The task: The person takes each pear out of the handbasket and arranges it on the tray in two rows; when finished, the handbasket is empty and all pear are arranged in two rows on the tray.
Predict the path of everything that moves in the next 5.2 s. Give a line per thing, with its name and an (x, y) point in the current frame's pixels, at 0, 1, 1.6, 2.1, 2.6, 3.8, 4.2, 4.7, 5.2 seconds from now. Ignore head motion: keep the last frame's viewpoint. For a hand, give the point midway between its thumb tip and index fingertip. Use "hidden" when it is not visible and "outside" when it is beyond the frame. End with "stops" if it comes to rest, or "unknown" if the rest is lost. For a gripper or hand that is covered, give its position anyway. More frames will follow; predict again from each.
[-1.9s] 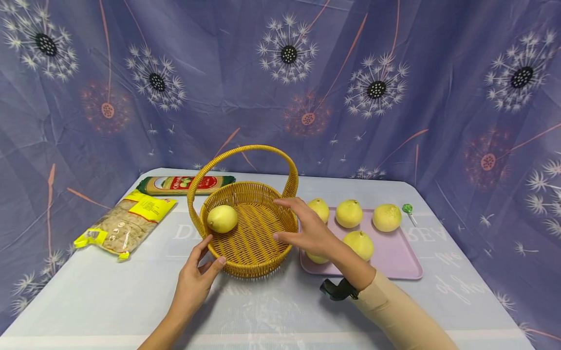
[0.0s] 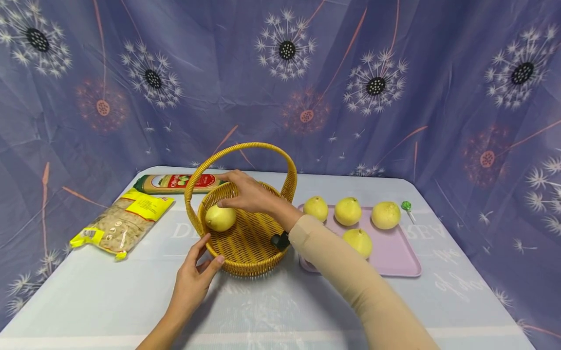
yellow pear: (221, 218) (218, 217) (218, 218) (218, 218) (218, 222) (219, 220) (217, 212) (217, 203) (225, 200)
right hand: (213, 191) (212, 211) (213, 216) (214, 218) (215, 221) (215, 220) (213, 211) (214, 202) (223, 197)

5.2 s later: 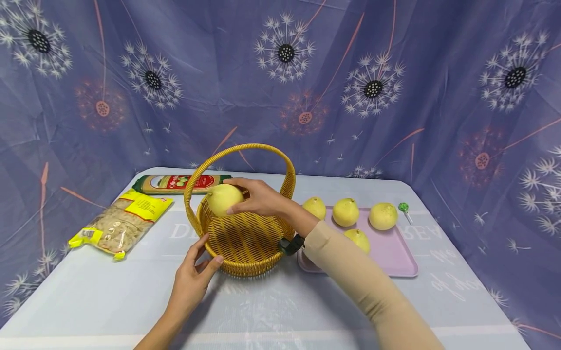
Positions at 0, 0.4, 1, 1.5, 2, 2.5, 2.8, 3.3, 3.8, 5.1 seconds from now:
yellow pear: (224, 200) (236, 202) (267, 207) (295, 213) (331, 217) (361, 222) (376, 226) (389, 232) (394, 241) (396, 247)
right hand: (222, 197) (236, 199) (268, 205) (299, 212) (337, 216) (368, 222) (384, 226) (397, 230) (400, 239) (404, 245)

